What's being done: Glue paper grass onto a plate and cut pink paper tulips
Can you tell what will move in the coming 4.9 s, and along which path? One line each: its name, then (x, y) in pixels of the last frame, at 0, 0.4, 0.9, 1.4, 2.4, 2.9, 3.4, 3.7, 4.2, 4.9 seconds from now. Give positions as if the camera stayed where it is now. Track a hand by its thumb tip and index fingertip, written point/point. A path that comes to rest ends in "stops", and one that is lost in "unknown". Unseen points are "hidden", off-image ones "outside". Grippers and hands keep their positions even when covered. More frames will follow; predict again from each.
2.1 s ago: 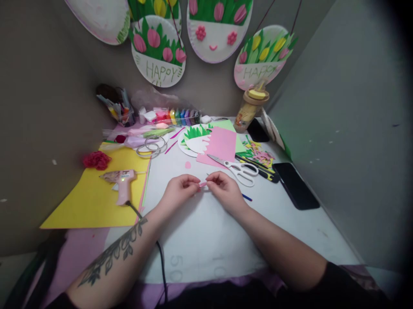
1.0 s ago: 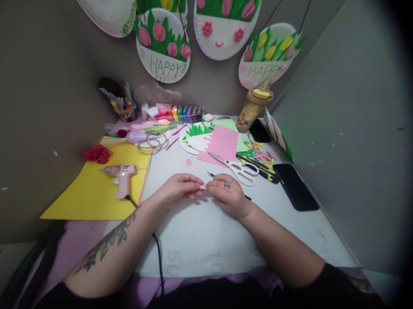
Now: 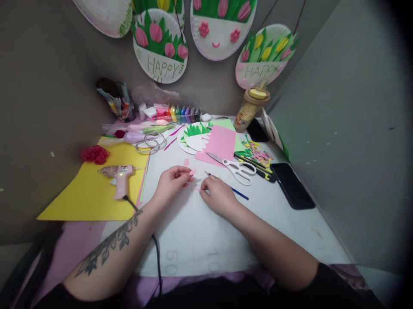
small folded pink paper petals: (192, 173) (196, 177) (200, 178) (203, 177) (202, 180) (204, 182) stops
left hand: (192, 174)/(191, 172) (195, 177)/(194, 175) (197, 179)/(198, 177) (203, 180)/(201, 177) (201, 181)/(200, 175) (203, 183)/(204, 183) stops
right hand: (202, 190)/(202, 190) (202, 181)/(204, 179) (203, 180)/(204, 181) (205, 178)/(204, 180) (204, 178)/(203, 175) (207, 177)/(208, 182) stops

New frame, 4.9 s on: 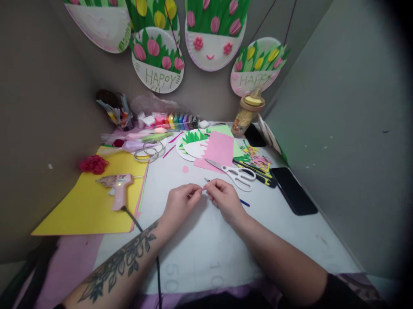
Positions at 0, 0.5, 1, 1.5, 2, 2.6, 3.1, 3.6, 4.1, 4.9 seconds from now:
white-handled scissors: (231, 173) (231, 173) (231, 173) (231, 173) (231, 173) (230, 173) (230, 170) (190, 205) (191, 202) (191, 200)
small folded pink paper petals: (204, 191) (205, 191) (205, 188) (203, 193) (205, 193) (185, 180) (172, 175) (176, 176) stops
left hand: (199, 191)/(203, 193) (201, 192)/(203, 197) (199, 193)/(201, 196) (203, 195)/(203, 199) (203, 196)/(203, 198) (187, 179)/(186, 184) (174, 172)/(173, 179) (177, 176)/(177, 181) (178, 178)/(178, 182) (177, 174)/(178, 181)
right hand: (206, 184)/(206, 190) (206, 184)/(208, 192) (207, 183)/(206, 189) (205, 192)/(206, 195) (207, 190)/(206, 193) (241, 176)/(241, 172) (230, 187)/(231, 188) (192, 224)/(195, 218) (195, 223)/(197, 218) (193, 219)/(196, 216)

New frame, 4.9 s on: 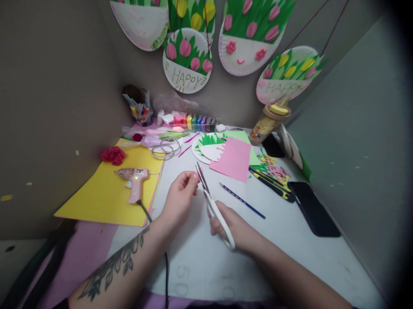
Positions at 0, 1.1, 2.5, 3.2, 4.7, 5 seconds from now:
white-handled scissors: (210, 203) (228, 202) (226, 205) (229, 208) (252, 173) (253, 170)
small folded pink paper petals: (197, 178) (216, 174) (212, 178) (210, 181) (183, 176) (189, 169)
left hand: (198, 175)/(198, 182) (218, 172)/(215, 179) (213, 178)/(211, 184) (212, 183)/(209, 189) (183, 176)/(182, 178) (188, 169)/(189, 170)
right hand: (209, 223)/(212, 220) (227, 229)/(226, 220) (234, 232)/(235, 225) (236, 231)/(239, 225) (255, 183)/(256, 180) (256, 182)/(257, 178)

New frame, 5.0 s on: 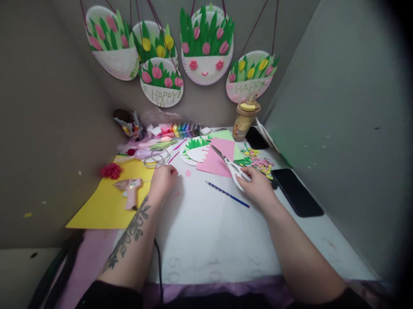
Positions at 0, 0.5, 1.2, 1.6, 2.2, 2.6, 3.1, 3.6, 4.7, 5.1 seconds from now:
white-handled scissors: (231, 166) (225, 167) (203, 198) (201, 197) (201, 196) (202, 197) stops
left hand: (176, 173)/(177, 174) (193, 169)/(192, 165) (186, 172)/(180, 174) (185, 172)/(179, 175) (186, 172)/(179, 175) (185, 172)/(177, 172) stops
right hand: (236, 176)/(239, 172) (231, 179)/(232, 176) (196, 217)/(201, 211) (192, 216)/(199, 210) (195, 216)/(201, 211) (198, 214)/(204, 212) (206, 217)/(208, 213) (208, 219)/(210, 214) stops

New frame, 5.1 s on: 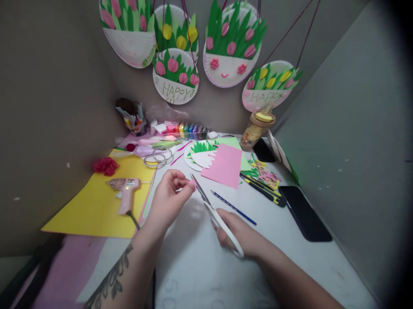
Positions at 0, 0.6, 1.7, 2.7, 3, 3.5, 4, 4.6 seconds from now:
left hand: (195, 183)/(184, 180) (193, 182)/(182, 179) (193, 187)/(184, 179) (197, 182)/(187, 176) (201, 183)/(191, 182) (198, 183)/(196, 185) (201, 182)/(197, 188) (203, 185)/(199, 190)

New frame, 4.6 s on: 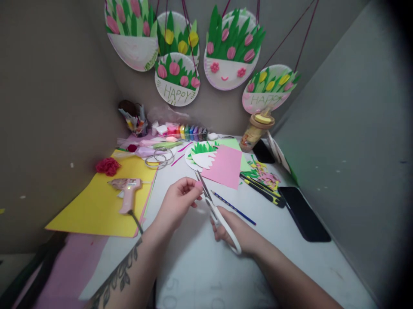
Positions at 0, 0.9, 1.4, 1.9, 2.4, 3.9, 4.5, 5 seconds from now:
left hand: (204, 184)/(200, 190) (202, 185)/(198, 183) (198, 180)/(194, 183) stops

